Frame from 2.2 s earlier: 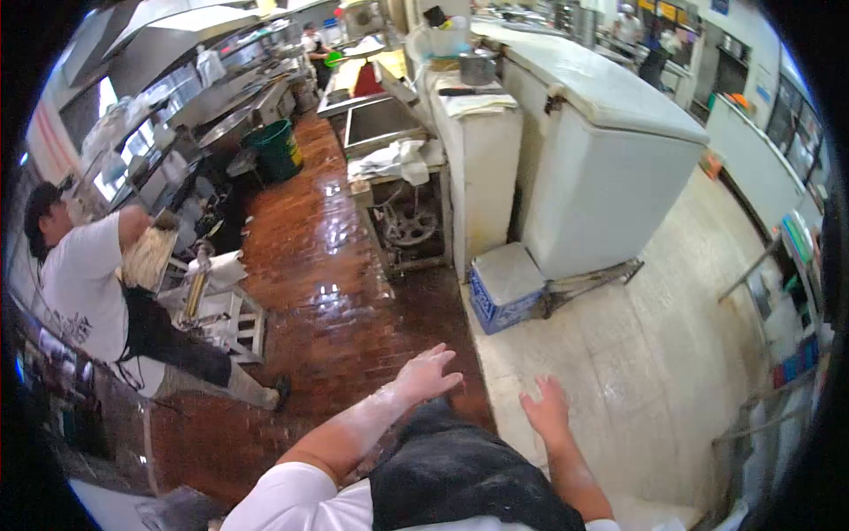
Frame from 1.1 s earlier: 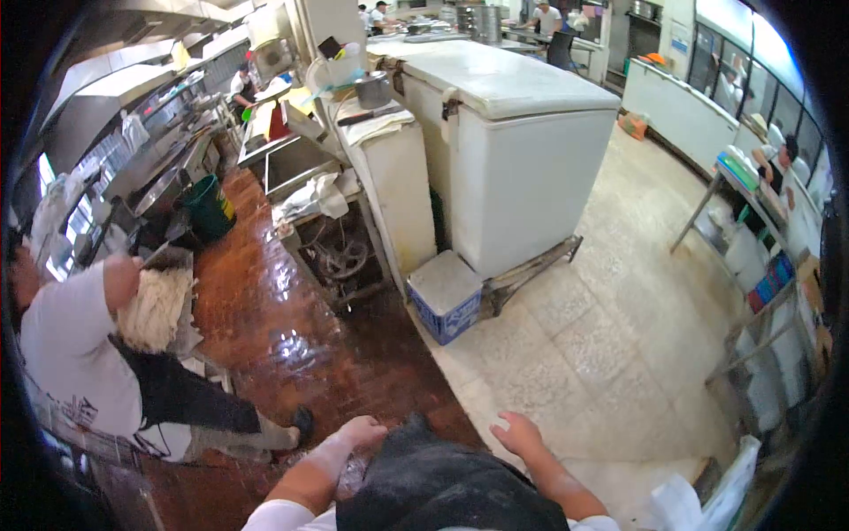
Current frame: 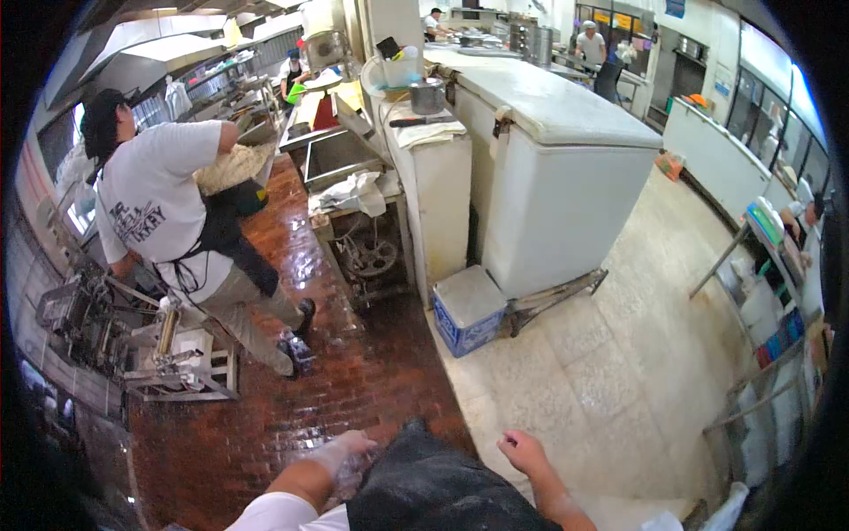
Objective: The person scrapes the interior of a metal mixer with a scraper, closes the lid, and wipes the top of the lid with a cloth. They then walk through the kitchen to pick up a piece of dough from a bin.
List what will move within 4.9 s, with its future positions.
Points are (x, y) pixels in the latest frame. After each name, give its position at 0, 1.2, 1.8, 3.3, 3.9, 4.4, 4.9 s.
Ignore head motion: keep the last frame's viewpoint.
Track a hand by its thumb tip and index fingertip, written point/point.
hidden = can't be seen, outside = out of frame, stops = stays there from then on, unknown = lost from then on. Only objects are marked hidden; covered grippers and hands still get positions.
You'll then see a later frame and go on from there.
left hand: (379, 444)/(368, 444) (314, 452)/(312, 455) (285, 449)/(286, 457) (245, 402)/(248, 408) (219, 300)/(222, 309) (207, 247)/(208, 255) (198, 271)/(196, 275)
right hand: (499, 442)/(505, 432) (166, 433)/(144, 366) (231, 352)/(232, 337) (294, 310)/(305, 315) (264, 238)/(269, 243) (273, 222)/(277, 226) (251, 212)/(256, 214)

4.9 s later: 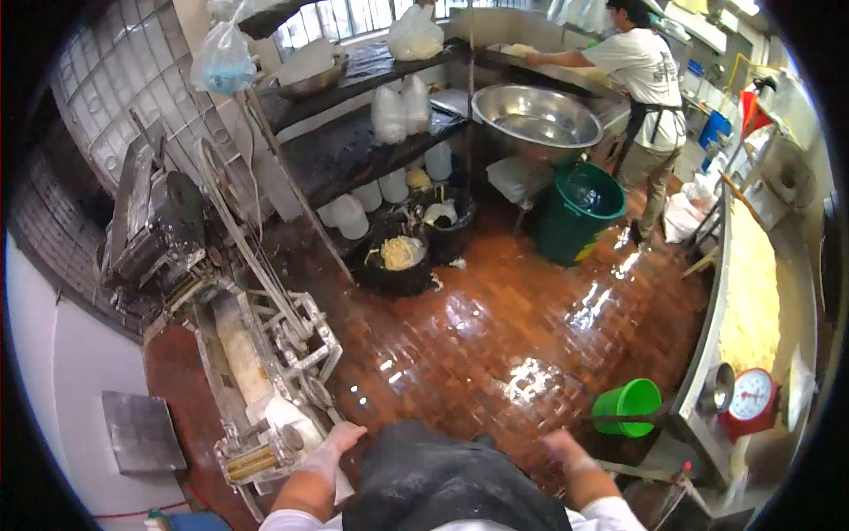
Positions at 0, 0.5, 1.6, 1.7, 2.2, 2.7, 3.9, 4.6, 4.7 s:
small strip of dough: hidden hidden (377, 240) (374, 250) (372, 259) hidden hidden hidden hidden
left hand: (367, 435)/(358, 431) (347, 319)/(343, 330) (376, 239)/(373, 244) (373, 249)/(369, 253) (373, 260)/(367, 264) (397, 244)/(391, 242) (362, 253)/(355, 255) (346, 236)/(339, 238) (351, 237)/(344, 240)
right hand: (535, 441)/(537, 445) (487, 358)/(492, 363) (456, 341)/(454, 348) (439, 337)/(440, 346) (447, 315)/(447, 324) (446, 304)/(445, 311) (468, 318)/(464, 321) (457, 315)/(453, 321) (458, 315)/(454, 322)

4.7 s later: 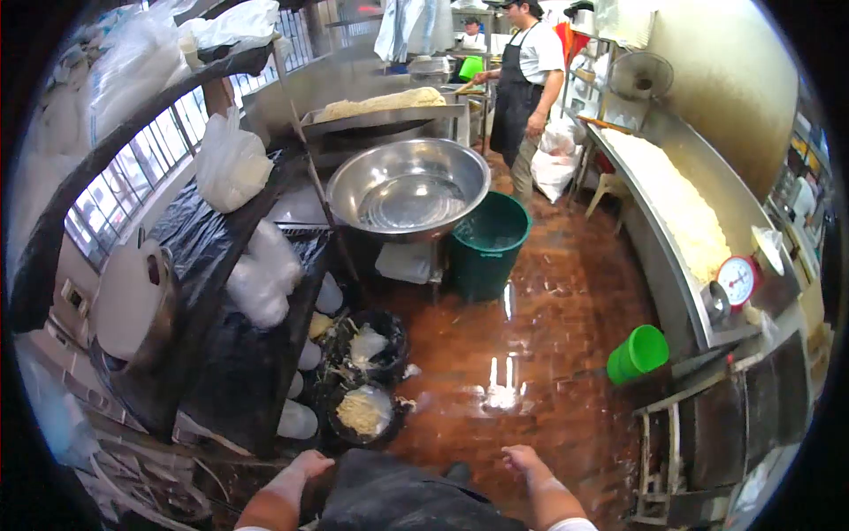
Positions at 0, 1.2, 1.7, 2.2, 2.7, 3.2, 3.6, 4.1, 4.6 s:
thin white string: hidden (388, 390) (388, 390) (388, 390) (376, 413) (450, 408) hidden hidden hidden
left hand: (335, 462)/(327, 466) (391, 435)/(379, 433) (392, 412)/(377, 403) (366, 376)/(365, 394) (357, 397)/(363, 396) (436, 399)/(437, 402) (449, 402)/(451, 384) (406, 383)/(397, 379) (482, 410)/(479, 403)
right hand: (504, 447)/(504, 454) (565, 486)/(563, 491) (547, 500)/(544, 504) (487, 487)/(488, 492) (490, 465)/(491, 470) (506, 466)/(504, 470) (513, 497)/(510, 500) (500, 514)/(494, 519) outside

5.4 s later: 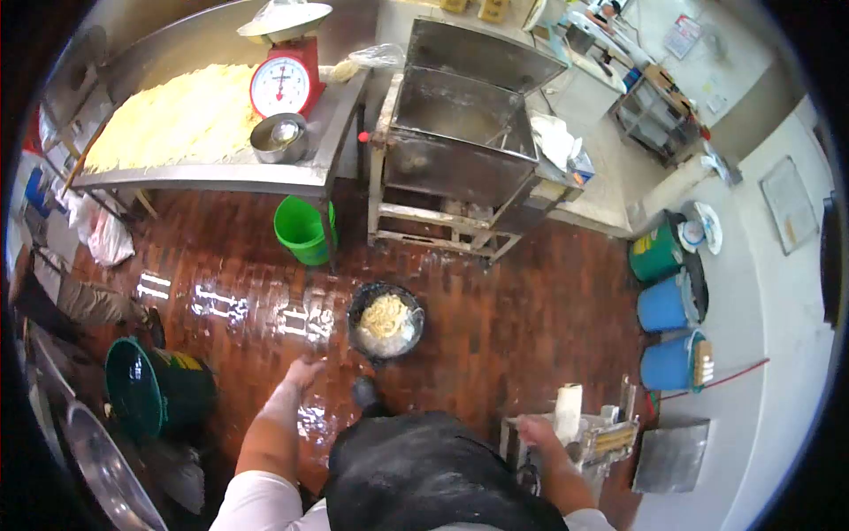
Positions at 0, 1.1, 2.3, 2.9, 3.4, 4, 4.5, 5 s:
steel mixer lid with handle: (480, 56) (480, 56) (480, 56) (480, 56) (471, 58) (470, 58) (424, 88) (513, 362)
left hand: (326, 363)/(317, 363) (390, 318)/(381, 317) (346, 248)/(340, 254) (416, 218)/(407, 227) (422, 316)/(412, 331) (477, 314)/(470, 328) (533, 339)/(530, 349) (599, 370)/(598, 370)
right hand: (517, 420)/(516, 425) (559, 302)/(555, 306) (555, 228)/(551, 229) (545, 39)/(542, 34) (499, 59)/(495, 56) (490, 58)/(486, 56) (465, 63)/(455, 50) (552, 321)/(542, 318)

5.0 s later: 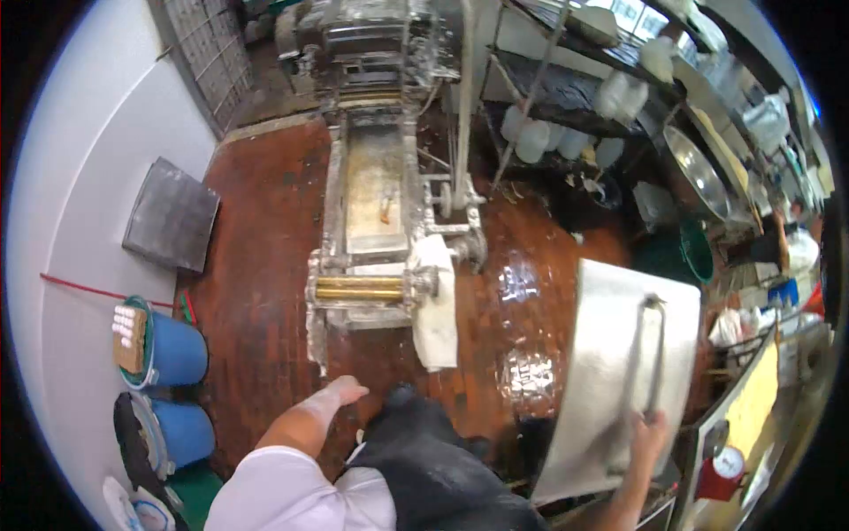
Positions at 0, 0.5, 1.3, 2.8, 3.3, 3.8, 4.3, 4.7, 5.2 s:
steel mixer lid with handle: (624, 378) (409, 286) (381, 279) hidden hidden hidden hidden hidden hidden
left hand: (364, 392)/(355, 391) (294, 419)/(295, 423) (287, 409)/(288, 414) (457, 363)/(465, 358) (614, 347)/(609, 345) (615, 393)/(610, 388) (629, 423)/(622, 417) (657, 467)/(652, 461) (661, 493)/(659, 486)
right hand: (637, 415)/(643, 413) (417, 291)/(431, 289) (374, 291)/(390, 288) (538, 503)/(529, 507) (585, 526)/(576, 529) outside outside outside outside

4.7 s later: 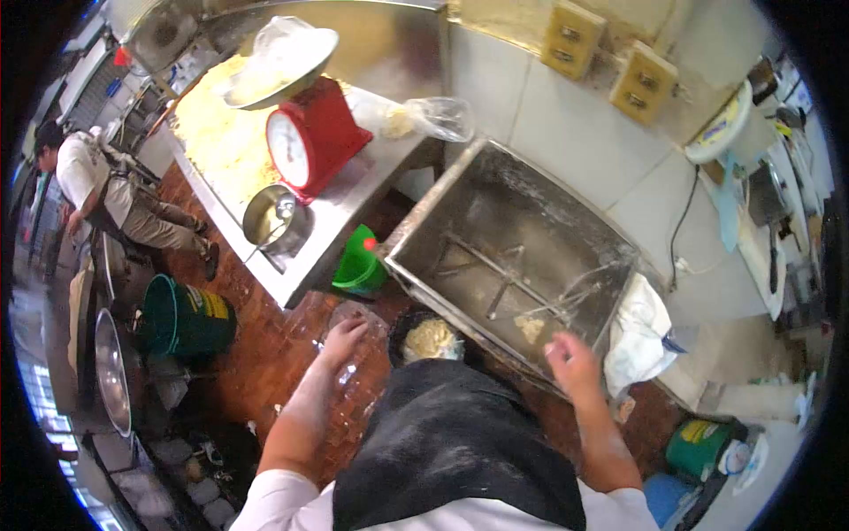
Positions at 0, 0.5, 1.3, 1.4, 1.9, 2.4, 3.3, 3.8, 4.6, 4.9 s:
left hand: (366, 326)/(364, 322) (390, 265)/(384, 270) (384, 244)/(387, 242) (386, 245)/(389, 244) (369, 242)/(375, 235) (380, 276)/(383, 276) (373, 268)/(360, 257) (389, 267)/(373, 228) (452, 328)/(449, 287) (449, 344)/(442, 299)
right hand: (553, 345)/(562, 333) (521, 346)/(533, 347) (522, 345)/(538, 346) (522, 344)/(538, 346) (523, 344)/(538, 345) (523, 344)/(537, 344) (523, 343)/(537, 344) (524, 345)/(539, 345) (516, 351)/(538, 355) (505, 367)/(523, 364)

